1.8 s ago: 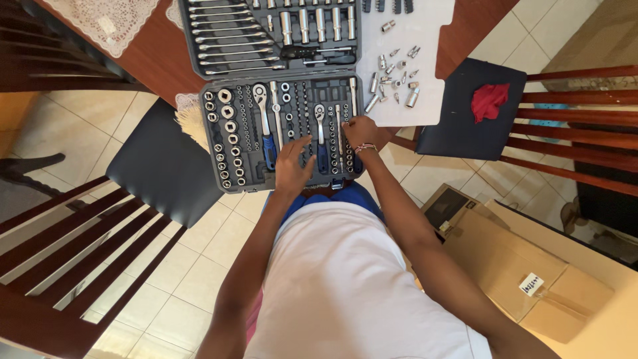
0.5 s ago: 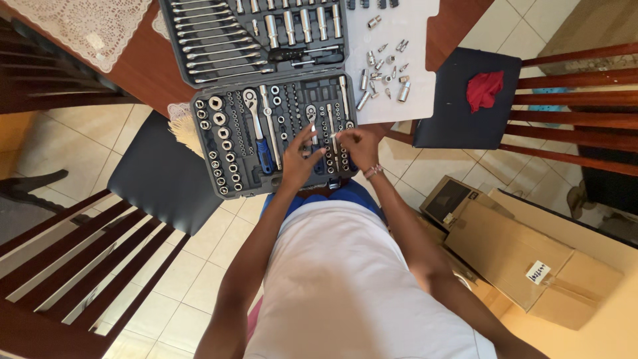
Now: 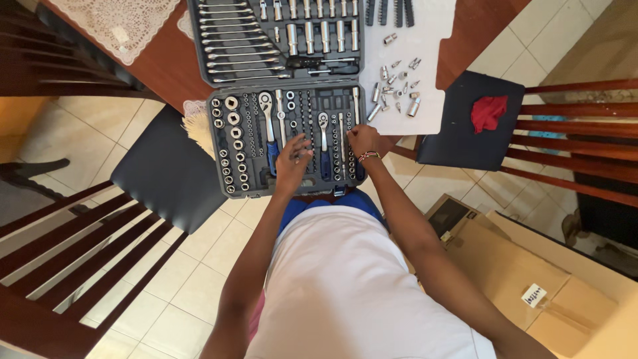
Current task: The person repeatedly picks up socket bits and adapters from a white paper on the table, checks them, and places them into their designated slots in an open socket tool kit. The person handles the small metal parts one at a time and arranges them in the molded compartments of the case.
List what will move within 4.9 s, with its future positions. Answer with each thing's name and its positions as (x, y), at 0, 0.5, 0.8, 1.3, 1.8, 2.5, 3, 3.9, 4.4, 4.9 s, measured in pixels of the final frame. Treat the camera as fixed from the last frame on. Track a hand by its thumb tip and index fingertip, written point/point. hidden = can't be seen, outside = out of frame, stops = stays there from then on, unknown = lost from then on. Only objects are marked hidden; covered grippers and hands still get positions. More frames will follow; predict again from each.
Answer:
short chrome socket: hidden hidden hidden (395, 105) (384, 110) (359, 150) (344, 174) (343, 188) (356, 213) (357, 221)
left hand: (311, 153)/(303, 135) (311, 152)/(306, 137) (312, 150)/(306, 136) (306, 146)/(300, 133) (307, 148)/(302, 135) (348, 152)/(353, 148) (335, 171)/(346, 168) (339, 185)/(349, 178) (353, 214)/(358, 207) (355, 224)/(360, 219)
right hand: (347, 132)/(352, 133) (344, 130)/(349, 132) (342, 131)/(351, 137) (381, 117)/(382, 119) (377, 113)/(385, 107) (357, 158)/(360, 142) (341, 184)/(341, 163) (342, 196)/(343, 178) (354, 219)/(356, 209) (361, 229)/(357, 217)

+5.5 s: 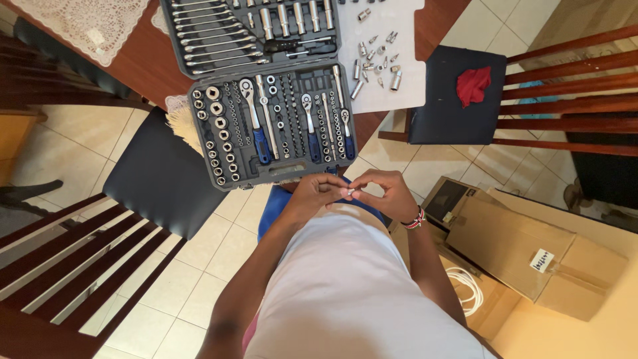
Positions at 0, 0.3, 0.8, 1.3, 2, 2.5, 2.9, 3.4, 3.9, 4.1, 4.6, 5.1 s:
short chrome socket: (350, 191) (341, 138) hidden hidden (363, 151) (376, 147) (380, 153) (380, 160) (381, 169) (377, 169) (379, 172) (387, 164)
chrome bit socket: hidden (343, 182) (311, 185) (318, 174) (306, 125) hidden hidden hidden hidden hidden hidden hidden
left hand: (344, 192)/(346, 188) (339, 186)/(345, 179) (309, 187)/(317, 177) (314, 174)/(321, 168) (313, 126)/(310, 121) (308, 121)/(310, 119) stops
right hand: (355, 195)/(352, 186) (341, 141)/(341, 137) (319, 120)/(323, 119) (334, 125)/(337, 124) (369, 154)/(365, 153) (381, 153)/(378, 147) (386, 154)/(381, 153) (385, 157)/(380, 159) (383, 162)/(380, 169) (379, 162)/(377, 169) (382, 169)/(379, 174) (391, 161)/(386, 165)

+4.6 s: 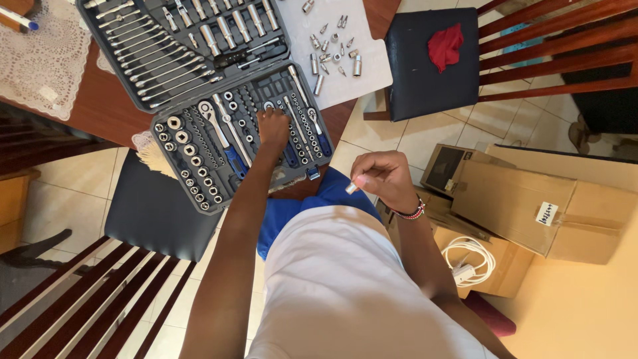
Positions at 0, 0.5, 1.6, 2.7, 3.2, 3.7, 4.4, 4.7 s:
short chrome socket: (352, 187) (359, 177) (296, 111) (291, 110) (285, 107) stops
left hand: (283, 122)/(286, 124) (284, 123)/(287, 123) (253, 191)/(252, 185) (251, 201)/(249, 196) (274, 152)/(274, 149) (281, 114)/(282, 114) (280, 119)/(283, 113) (280, 120)/(279, 121)
right hand: (358, 179)/(358, 182) (366, 168)/(364, 171) (295, 111)/(296, 109) (290, 109)/(301, 109) (347, 151)/(348, 154) (378, 172)/(377, 176) (376, 165)/(375, 170) (374, 165)/(373, 169)

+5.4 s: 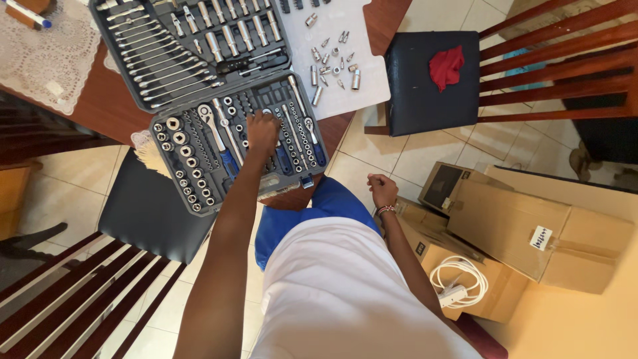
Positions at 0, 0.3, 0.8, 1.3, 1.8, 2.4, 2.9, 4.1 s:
small chrome socket adapter: (353, 67) (353, 67) (353, 67) (353, 67) (354, 55) (355, 72) (303, 154) (266, 197)
left hand: (277, 125)/(279, 125) (276, 166)/(275, 162) (247, 183)/(243, 177) (260, 178)/(256, 170) (258, 180)/(253, 174) (272, 167)/(268, 160) (301, 154)/(294, 146) (278, 188)/(279, 179)
right hand: (370, 175)/(369, 179) (365, 171)/(364, 173) (357, 151)/(357, 150) (339, 117)/(340, 118) (345, 66)/(357, 57) (343, 82)/(350, 75) (304, 163)/(304, 153) (287, 183)/(285, 178)

